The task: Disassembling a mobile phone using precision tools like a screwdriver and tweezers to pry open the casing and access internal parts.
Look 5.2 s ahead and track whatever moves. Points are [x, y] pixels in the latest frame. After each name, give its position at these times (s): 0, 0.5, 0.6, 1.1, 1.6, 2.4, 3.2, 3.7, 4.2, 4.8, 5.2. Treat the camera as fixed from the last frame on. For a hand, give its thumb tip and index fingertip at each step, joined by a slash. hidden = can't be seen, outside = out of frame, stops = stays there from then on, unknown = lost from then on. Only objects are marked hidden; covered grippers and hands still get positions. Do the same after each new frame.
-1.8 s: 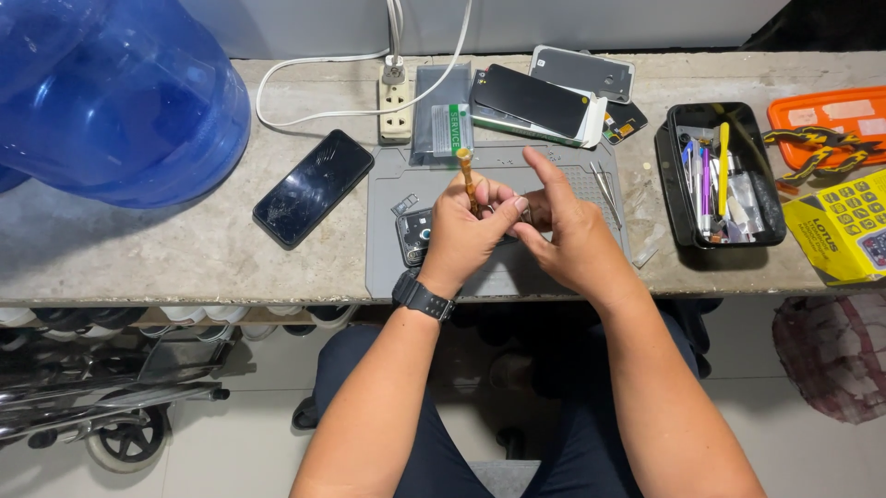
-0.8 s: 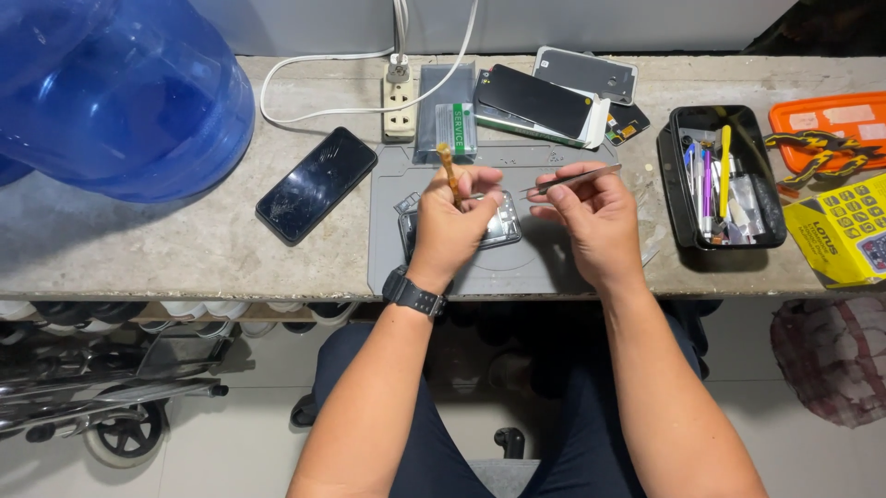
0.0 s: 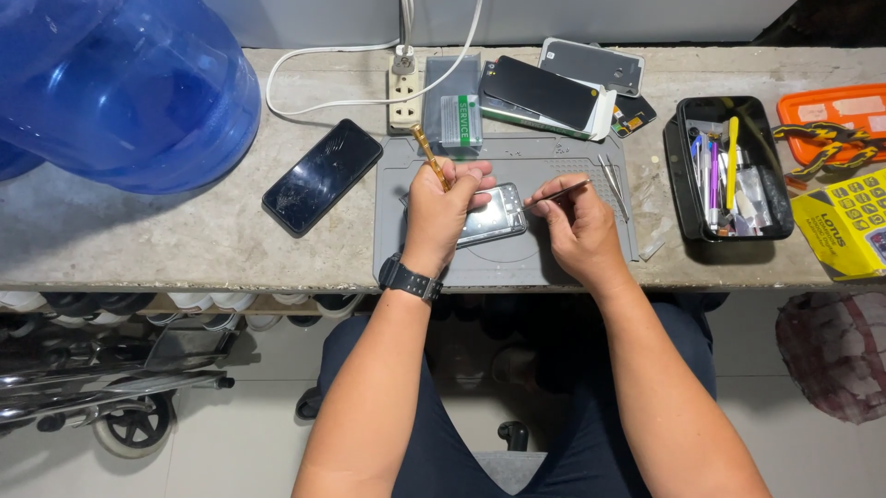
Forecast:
gold precision screwdriver: [435, 165] [435, 164] [435, 164] [439, 165] [448, 165] [570, 178] [550, 177] [538, 178] [542, 172] [533, 173] [535, 167]
straight metal tweezers: [556, 194] [561, 191] [562, 189] [557, 149] [568, 182] hidden hidden hidden hidden hidden hidden
left hand: [476, 173]/[459, 174] [478, 173]/[463, 177] [478, 172]/[461, 176] [480, 176]/[463, 180] [453, 157]/[482, 177] [523, 193]/[528, 160] [528, 222]/[576, 218] [516, 188]/[538, 174] [536, 188]/[533, 187] [540, 198]/[525, 181] [533, 190]/[533, 188]
right hand: [543, 199]/[545, 196] [542, 197]/[546, 193] [547, 193]/[552, 188] [548, 149]/[553, 143] [567, 192]/[573, 185] [580, 170]/[577, 160] [555, 178]/[577, 136] [536, 182]/[540, 145] [544, 170]/[538, 138] [536, 170]/[526, 140] [537, 169]/[531, 130]

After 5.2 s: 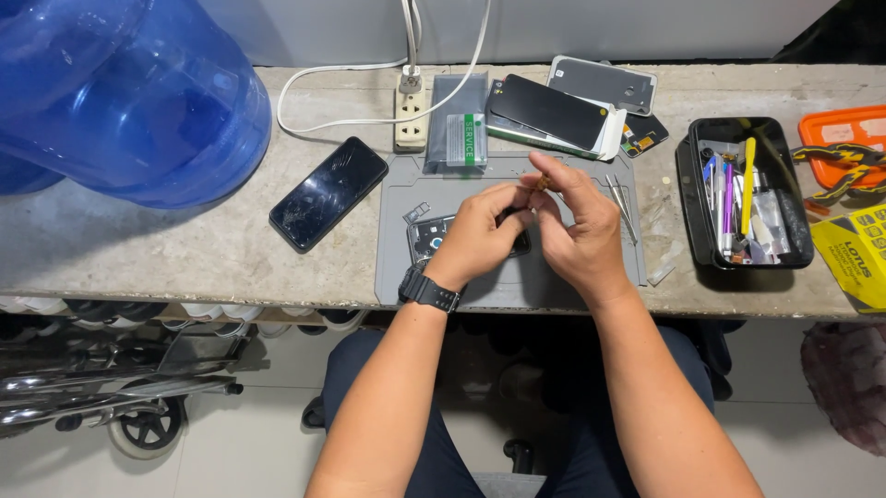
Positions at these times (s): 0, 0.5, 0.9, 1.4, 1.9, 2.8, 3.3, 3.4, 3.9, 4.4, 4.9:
gold precision screwdriver: [537, 191] [539, 197] [540, 195] [503, 186] [490, 199] [456, 195] [455, 195] [455, 195] [455, 186] [461, 173] [514, 169]
straight metal tweezers: hidden hidden hidden [568, 205] [588, 213] [561, 211] [560, 211] [564, 208] [565, 155] [580, 178] hidden
left hand: [536, 212]/[535, 211] [543, 217]/[531, 196] [540, 214]/[544, 199] [533, 200]/[515, 190] [539, 198]/[492, 214] [502, 166]/[471, 212] [502, 166]/[471, 212] [501, 165]/[471, 212] [496, 166]/[477, 179] [490, 171]/[486, 171] [521, 185]/[524, 167]
right hand: [539, 193]/[531, 156] [545, 190]/[536, 156] [531, 196]/[530, 168] [579, 225]/[569, 200] [568, 210]/[578, 185] [542, 220]/[543, 212] [541, 219]/[542, 210] [543, 217]/[545, 209] [551, 163]/[552, 155] [582, 183]/[587, 172] [547, 184]/[558, 141]

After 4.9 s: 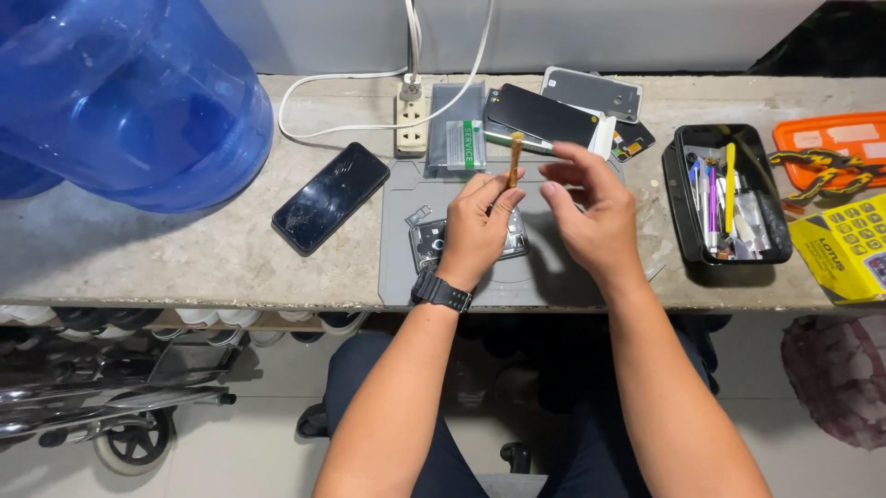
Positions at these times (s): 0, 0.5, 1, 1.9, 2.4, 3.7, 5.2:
gold precision screwdriver: [512, 172] [537, 186] [537, 187] [521, 191] [528, 188] [521, 187] [459, 182]
left hand: [520, 187]/[522, 169] [526, 202]/[535, 200] [527, 199]/[538, 205] [527, 212]/[515, 206] [533, 214]/[526, 197] [526, 198]/[515, 191] [493, 170]/[478, 180]
right hand: [545, 186]/[555, 144] [527, 188]/[539, 143] [522, 185]/[535, 150] [519, 192]/[508, 160] [528, 187]/[520, 157] [523, 186]/[512, 158] [548, 216]/[552, 199]

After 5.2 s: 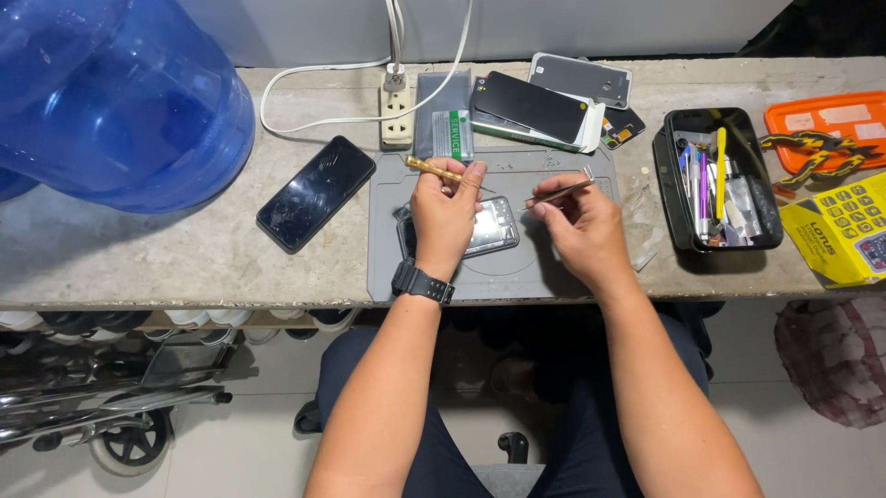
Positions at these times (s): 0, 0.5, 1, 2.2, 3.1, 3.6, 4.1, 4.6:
straight metal tweezers: [559, 192] [537, 195] [529, 198] [513, 206] [517, 209] [520, 207] [537, 195] [538, 194]
right hand: [539, 207]/[542, 190] [525, 206]/[522, 200] [522, 206]/[517, 201] [511, 208]/[503, 207] [519, 210]/[508, 208] [523, 212]/[510, 208] [524, 207]/[516, 197] [523, 207]/[517, 197]

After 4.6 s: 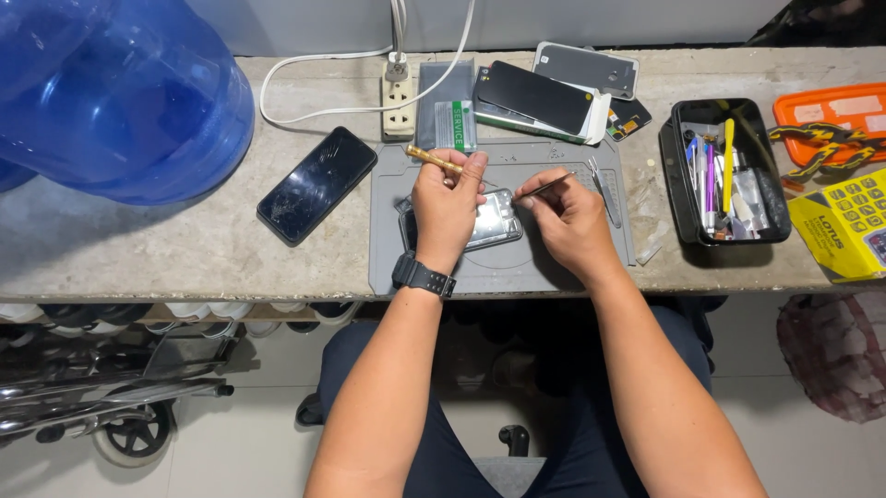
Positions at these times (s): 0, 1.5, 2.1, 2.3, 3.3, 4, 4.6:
gold precision screwdriver: [448, 166] [446, 167] [447, 168] [447, 167] [446, 167] [462, 155] [507, 163]
straight metal tweezers: [541, 187] [551, 199] [556, 151] [596, 138] [527, 159] [544, 178] [544, 178]
left hand: [483, 153]/[470, 163] [480, 152]/[467, 163] [479, 153]/[466, 163] [480, 154]/[467, 161] [478, 154]/[465, 161] [484, 161]/[486, 156] [514, 177]/[516, 177]
right hand: [526, 199]/[520, 190] [525, 206]/[527, 195] [535, 158]/[538, 148] [565, 156]/[567, 145] [535, 165]/[537, 158] [536, 176]/[536, 151] [509, 163]/[500, 124]

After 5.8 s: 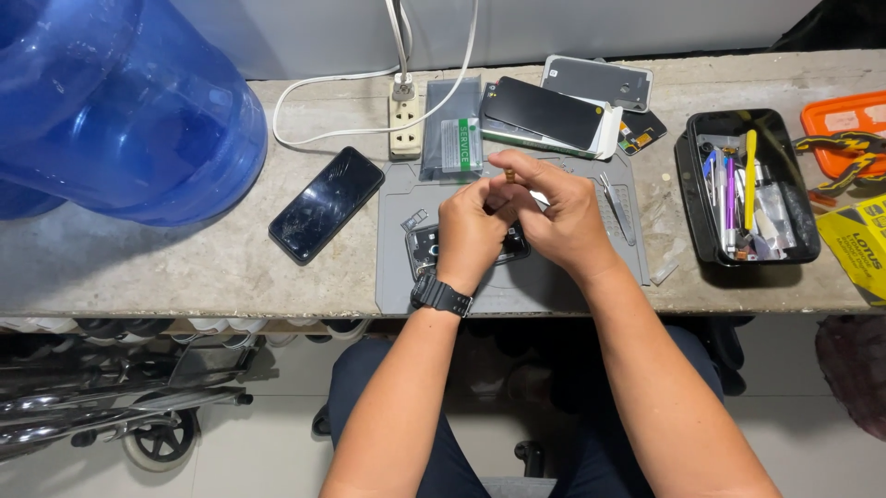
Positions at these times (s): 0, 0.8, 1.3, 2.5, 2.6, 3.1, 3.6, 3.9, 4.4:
gold precision screwdriver: [507, 185] [518, 183] [520, 183] [517, 186] [515, 184] [490, 181] [468, 178] [459, 182] [463, 183]
straight metal tweezers: [540, 198] [540, 198] [540, 198] [540, 198] [540, 198] [540, 198] [590, 155] [601, 185] [549, 201]
left hand: [524, 201]/[511, 198] [525, 200]/[523, 198] [524, 199]/[526, 188] [528, 201]/[523, 186] [522, 199]/[525, 195] [516, 191]/[492, 194] [499, 175]/[478, 191] stops
right hand: [508, 182]/[490, 154] [521, 180]/[504, 148] [523, 174]/[512, 142] [521, 177]/[506, 151] [518, 180]/[502, 154] [559, 190]/[546, 164] [581, 189]/[572, 172] [578, 195]/[591, 176] [533, 210]/[539, 201]

